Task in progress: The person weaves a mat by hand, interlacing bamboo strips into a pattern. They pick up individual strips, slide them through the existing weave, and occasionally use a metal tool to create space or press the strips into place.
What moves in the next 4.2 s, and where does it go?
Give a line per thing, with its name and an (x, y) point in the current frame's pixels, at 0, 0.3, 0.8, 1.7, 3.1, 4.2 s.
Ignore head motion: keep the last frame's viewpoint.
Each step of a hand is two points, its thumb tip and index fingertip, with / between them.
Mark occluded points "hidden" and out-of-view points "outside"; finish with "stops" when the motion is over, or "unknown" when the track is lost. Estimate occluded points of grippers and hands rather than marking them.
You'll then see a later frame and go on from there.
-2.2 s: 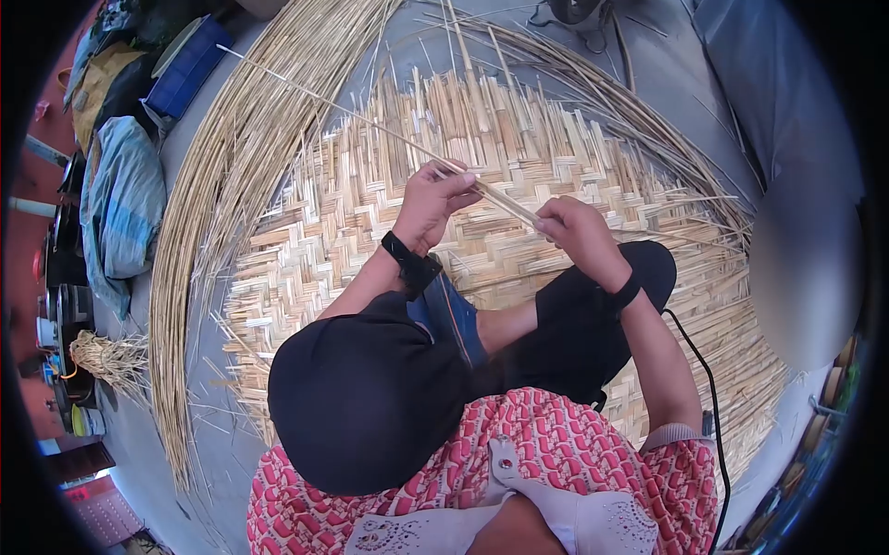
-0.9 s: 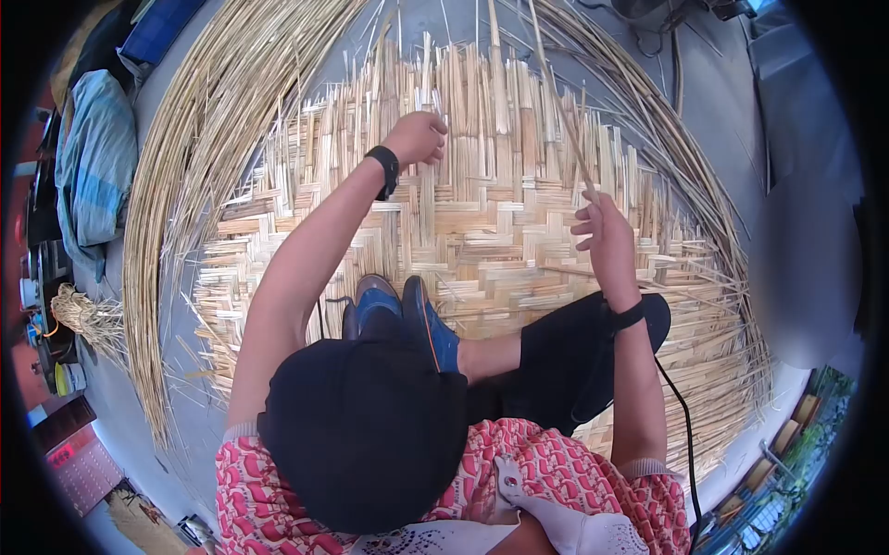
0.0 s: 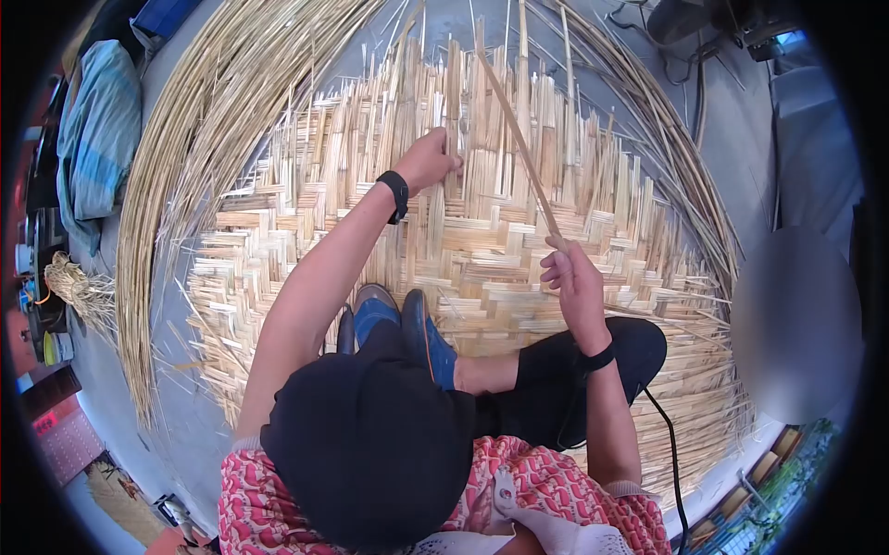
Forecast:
long flat bamboo strip: (542, 201) (528, 189) (422, 148) (379, 187) (349, 176) (365, 153)
left hand: (457, 160)/(454, 152) (462, 171)/(458, 161) (453, 176)/(460, 145) (386, 138)/(388, 134) (291, 186)/(292, 179) (360, 166)/(357, 142)
right hand: (559, 254)/(550, 241) (541, 244)/(531, 229) (465, 175)/(458, 170) (424, 191)/(423, 183) (418, 205)/(411, 183) (372, 177)/(381, 175)

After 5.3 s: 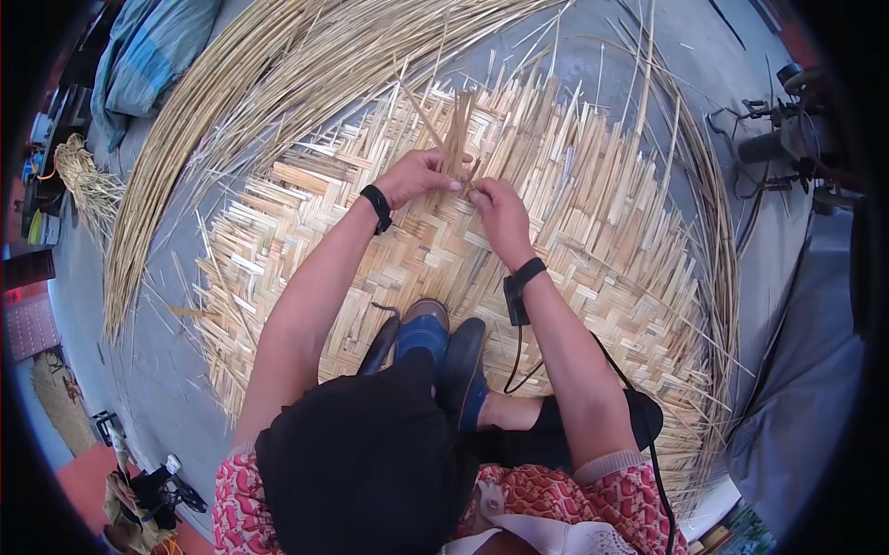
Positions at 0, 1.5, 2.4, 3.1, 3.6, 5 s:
long flat bamboo strip: (458, 164) (404, 155) (552, 228) (650, 303) (618, 370) (608, 279)
left hand: (462, 185)/(468, 166) (386, 143)/(392, 128) (516, 261)/(514, 205) (572, 278)/(590, 243) (620, 438)/(619, 425) (568, 212)/(565, 189)
right hand: (474, 195)/(477, 189) (424, 164)/(423, 156) (589, 253)/(592, 251) (698, 395)/(703, 389) (630, 450)/(632, 449) (754, 500)/(764, 491)

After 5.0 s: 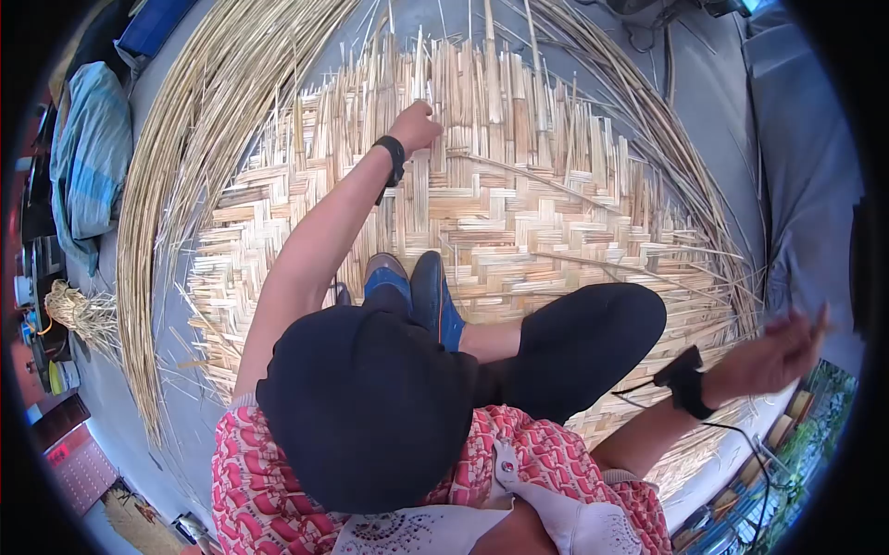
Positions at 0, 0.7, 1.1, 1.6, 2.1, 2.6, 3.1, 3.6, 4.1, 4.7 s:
long flat bamboo strip: (521, 173) (451, 151) (520, 170) (533, 171) (474, 88) (501, 125) (522, 166) (534, 201) (514, 123) (507, 127)
left hand: (445, 132)/(440, 117) (417, 143)/(422, 135) (450, 146)/(455, 135) (475, 160)/(481, 152) (469, 130)/(467, 126) (471, 125)/(458, 116) (456, 181)/(467, 146) (514, 167)/(522, 166) (528, 148)/(525, 148) (524, 142)/(518, 140)
right hand: (801, 324)/(808, 307) (464, 150)/(464, 147) (520, 186)/(512, 183) (503, 123)/(505, 119) (486, 139)/(487, 125) (525, 116)/(522, 107) (552, 165)/(557, 165) (570, 136)/(562, 141) (553, 137)/(553, 129) (559, 148)/(559, 137)

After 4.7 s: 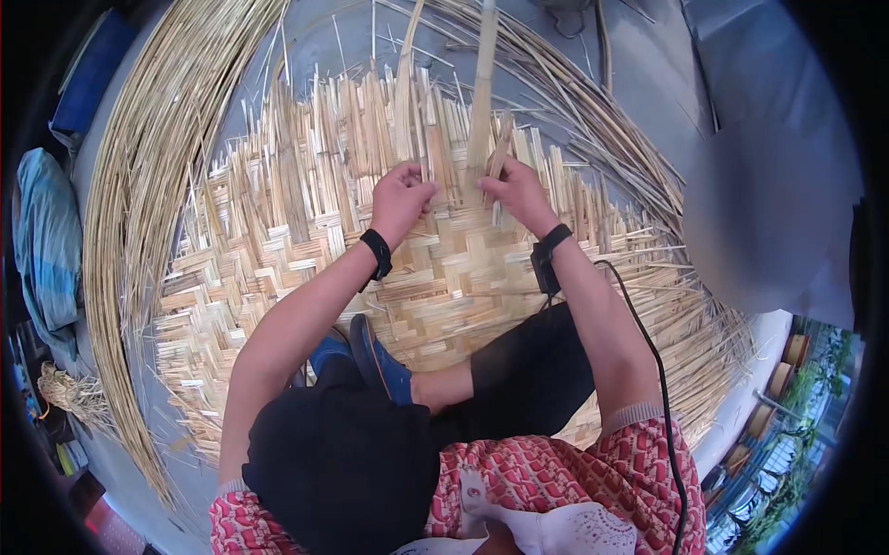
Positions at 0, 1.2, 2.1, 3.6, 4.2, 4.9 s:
long flat bamboo strip: (424, 160) (525, 218) hidden hidden hidden hidden
left hand: (436, 184)/(430, 181) (508, 215)/(515, 209) (470, 142)/(462, 124) (488, 180)/(459, 137) (474, 276)/(481, 222) (395, 273)/(379, 222)
right hand: (477, 181)/(477, 165) (540, 155)/(531, 139) (530, 166)/(529, 163) (525, 158)/(526, 149) (488, 224)/(500, 188) (552, 241)/(561, 213)

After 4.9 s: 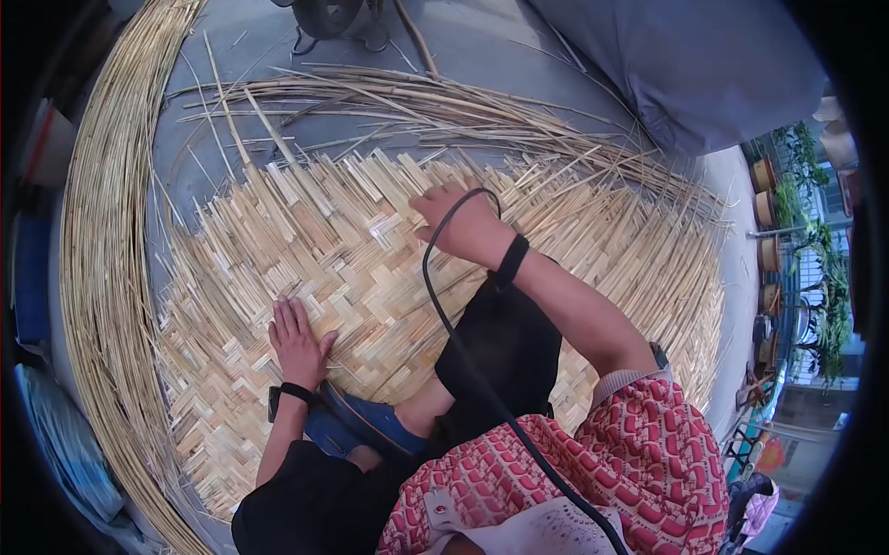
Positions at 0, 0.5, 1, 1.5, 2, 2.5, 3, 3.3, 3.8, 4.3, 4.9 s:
split bamboo strip: hidden hidden (474, 68) (231, 408) (202, 464) outside outside outside hidden hidden (258, 511)
dark metal blade tool: hidden hidden (313, 456) (313, 456) (313, 456) (313, 456) (313, 456) (313, 456) (313, 456) (313, 456) (239, 516)
left hand: (330, 331)/(294, 299) (314, 348)/(313, 326) (220, 396)/(214, 380) (211, 411)/(206, 400) (192, 463)/(175, 453) outside outside outside (286, 502)/(288, 501) (325, 490)/(324, 487) (254, 531)/(248, 525)
right hand: (426, 235)/(422, 208) (504, 149)/(495, 144) (491, 101)/(490, 96) (288, 394)/(286, 386) (306, 460)/(310, 450) (248, 529)/(253, 504) unknown

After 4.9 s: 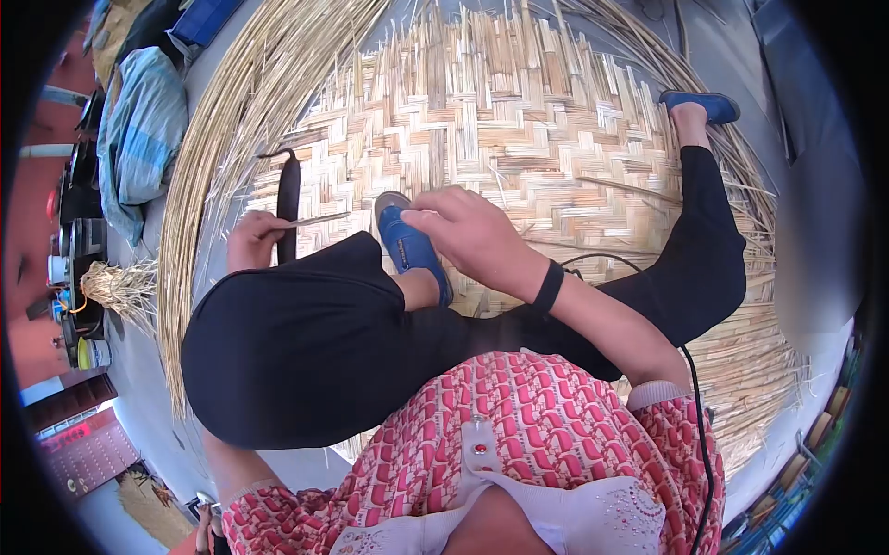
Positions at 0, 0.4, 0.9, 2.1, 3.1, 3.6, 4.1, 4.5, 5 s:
split bamboo strip: (308, 221) (377, 245) (446, 241) (408, 67) (431, 64) (434, 76) (441, 86) (439, 93) (441, 118)
dark metal blade tool: (288, 205) (406, 191) (430, 226) (444, 169) (444, 171) (467, 193) (465, 265) stops
left hand: (280, 236)/(283, 224) (352, 189)/(349, 183) (416, 210)/(423, 209) (422, 82)/(419, 76) (446, 90)/(445, 83) (440, 88)/(438, 88) (442, 98)/(435, 92) (441, 100)/(435, 93) (443, 104)/(439, 100)
right hand: (435, 234)/(413, 216) (420, 226)/(434, 163) (449, 249)/(450, 223) (428, 198)/(443, 166) (431, 200)/(446, 165) (468, 236)/(473, 196) (454, 216)/(459, 201) (438, 169)/(456, 162) (445, 172)/(457, 182)

